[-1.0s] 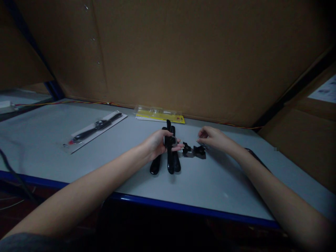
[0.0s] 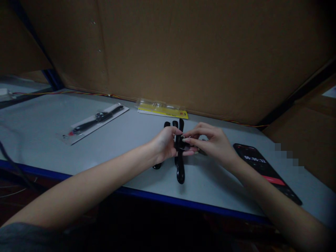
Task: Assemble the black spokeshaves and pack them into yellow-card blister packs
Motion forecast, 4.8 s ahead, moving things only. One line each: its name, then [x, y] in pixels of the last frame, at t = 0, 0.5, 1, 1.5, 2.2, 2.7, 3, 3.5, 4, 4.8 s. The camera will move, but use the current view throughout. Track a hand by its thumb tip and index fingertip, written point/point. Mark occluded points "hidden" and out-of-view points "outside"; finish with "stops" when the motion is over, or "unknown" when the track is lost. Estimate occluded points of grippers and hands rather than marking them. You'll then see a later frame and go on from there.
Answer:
small silver thumbscrew: [183, 138] [183, 140] [184, 142] [187, 143] stops
left hand: [184, 137]/[190, 136] [184, 137]/[188, 137] [186, 138]/[192, 139] [188, 152]/[195, 144] [192, 154]/[195, 145] [192, 153]/[195, 144] [193, 155]/[196, 144] [192, 154]/[197, 143] [191, 152]/[197, 142] [189, 151]/[195, 142]
right hand: [186, 139]/[184, 137] [187, 142]/[184, 143] [188, 143]/[185, 144] [193, 143]/[187, 146] [190, 143]/[184, 140] [191, 145]/[185, 140] [186, 142]/[195, 148] [192, 144]/[189, 142] [195, 138]/[190, 144] [193, 139]/[193, 149]

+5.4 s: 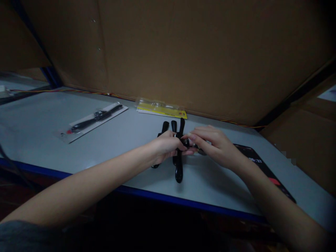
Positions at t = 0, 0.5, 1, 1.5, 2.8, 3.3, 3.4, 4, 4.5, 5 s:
black spokeshave: [180, 145] [180, 145] [179, 144] [180, 145] [187, 144] [187, 144] [187, 143] [187, 144] [159, 120] [151, 122]
small silver thumbscrew: [187, 141] [187, 140] [187, 141] [186, 142] [193, 145] [193, 145] [193, 145] [193, 145] [166, 118] [156, 120]
left hand: [188, 151]/[194, 142] [188, 151]/[194, 143] [187, 151]/[192, 143] [189, 152]/[193, 142] [201, 159]/[198, 139] [197, 156]/[201, 140] [196, 155]/[202, 140] [200, 156]/[202, 142] [168, 114]/[171, 115] [156, 115]/[158, 116]
right hand: [190, 138]/[191, 148] [191, 139]/[190, 145] [192, 142]/[189, 145] [187, 144]/[191, 143] [189, 136]/[197, 143] [189, 136]/[195, 143] [190, 136]/[195, 143] [189, 136]/[193, 143] [194, 129]/[193, 131] [169, 108]/[169, 105]

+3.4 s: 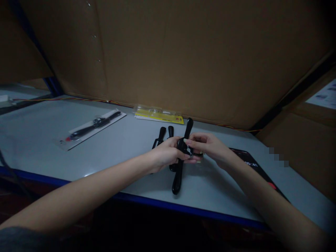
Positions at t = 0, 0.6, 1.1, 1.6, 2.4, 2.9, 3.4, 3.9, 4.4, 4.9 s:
black spokeshave: [183, 148] [183, 149] [156, 126] [149, 128] [166, 149] [164, 120] [175, 143] [168, 132] [152, 124] [153, 128]
clear plastic blister shell: [159, 111] [159, 111] [159, 111] [158, 113] [160, 153] [162, 118] [180, 147] [166, 131] [149, 125] [150, 129]
small silver thumbscrew: [189, 150] [189, 151] [162, 124] [153, 127] hidden hidden hidden hidden hidden hidden
left hand: [192, 160]/[197, 145] [195, 161]/[197, 148] [164, 121]/[167, 121] [153, 121]/[155, 123] [176, 137]/[183, 145] [173, 129]/[174, 115] [173, 142]/[179, 128] [171, 127]/[174, 127] [151, 121]/[152, 120] [155, 125]/[156, 124]
right hand: [185, 141]/[191, 148] [184, 141]/[189, 148] [190, 135]/[190, 136] [166, 114]/[167, 111] [186, 136]/[176, 130] [202, 116]/[198, 109] [192, 141]/[175, 139] [176, 131]/[167, 126] [180, 125]/[179, 126] [177, 123]/[174, 117]

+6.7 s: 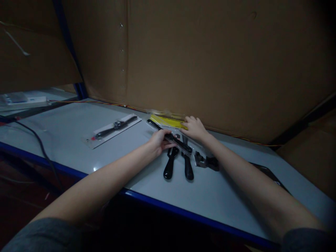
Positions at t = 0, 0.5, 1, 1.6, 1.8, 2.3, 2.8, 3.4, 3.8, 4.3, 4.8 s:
black spokeshave: [170, 137] [169, 137] [165, 132] [161, 129] [163, 129] [175, 135] [168, 122] [158, 104] [124, 124] [132, 131] [129, 134]
clear plastic blister shell: [170, 137] [170, 138] [165, 133] [162, 130] [163, 130] [175, 135] [183, 137] [158, 105] [124, 125] [130, 133] [127, 135]
yellow backing card: [171, 122] [174, 118] [205, 125] [241, 146] [244, 145] [202, 141] [189, 137] [161, 110] [126, 125] [131, 133] [128, 137]
left hand: [172, 133]/[174, 133] [172, 133]/[174, 133] [167, 128]/[168, 127] [164, 126]/[163, 124] [165, 126]/[166, 124] [187, 135]/[185, 130] [184, 131]/[185, 129] [160, 115]/[158, 103] [134, 127]/[129, 122] [152, 127]/[140, 118] [179, 153]/[170, 148]
right hand: [182, 128]/[182, 125] [189, 124]/[189, 124] [235, 135]/[225, 129] [263, 156]/[252, 148] [266, 156]/[255, 146] [224, 160]/[210, 146] [223, 135]/[213, 134] [224, 137]/[217, 132] [220, 138]/[212, 134] [218, 140]/[211, 136] [197, 158]/[200, 151]

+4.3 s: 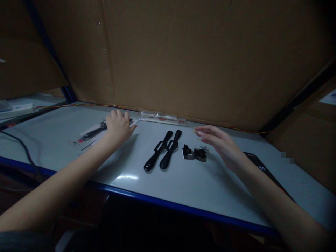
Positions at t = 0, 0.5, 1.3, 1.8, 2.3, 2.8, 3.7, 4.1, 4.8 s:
black spokeshave: [160, 148] [160, 146] [162, 132] [165, 139] [165, 138] [168, 140] [177, 150] [177, 152] [176, 148]
black spokeshave cap plate: [187, 150] [187, 149] [184, 141] [191, 142] [195, 150] [189, 147] [189, 140] [188, 139] [187, 131]
flat steel blade: [188, 155] [188, 155] [188, 155] [188, 155] [190, 159] [189, 158] [181, 149] stops
left hand: [139, 125]/[127, 117] [167, 149]/[158, 145] [169, 127]/[167, 129] [173, 133]/[174, 134] [172, 135]/[175, 136] [173, 136]/[175, 135] [187, 142]/[190, 149] [187, 149]/[188, 150] [181, 143]/[185, 143]
right hand: [201, 133]/[196, 130] [185, 152]/[189, 145] [179, 147]/[180, 138] [190, 141]/[187, 134] [192, 169]/[190, 154] [187, 170]/[188, 152] [182, 156]/[184, 144] [180, 155]/[185, 136] [192, 133]/[189, 128]

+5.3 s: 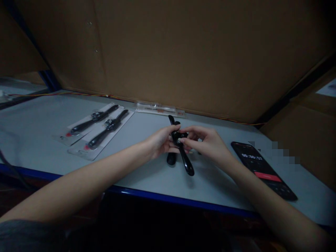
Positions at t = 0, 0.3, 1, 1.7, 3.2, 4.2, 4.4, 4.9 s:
black spokeshave: [178, 139] [178, 138] [170, 135] [176, 140] [177, 141] [180, 142] stops
black spokeshave cap plate: [181, 136] [178, 136] [170, 134] [178, 138] [178, 140] [182, 140] stops
small silver thumbscrew: [204, 140] [204, 140] [203, 140] [201, 130] [182, 140] [184, 135] stops
left hand: [181, 129]/[188, 138] [184, 132]/[188, 135] [176, 131]/[178, 134] [184, 142]/[183, 138] [184, 149]/[182, 137] [187, 150]/[189, 141] [186, 148]/[189, 139] [186, 148]/[187, 139]
right hand: [181, 140]/[179, 133] [184, 133]/[184, 129] [204, 141]/[206, 139] [201, 132]/[203, 129] [187, 140]/[179, 140] [182, 135]/[182, 134] [182, 134]/[183, 138] [183, 135]/[182, 135]

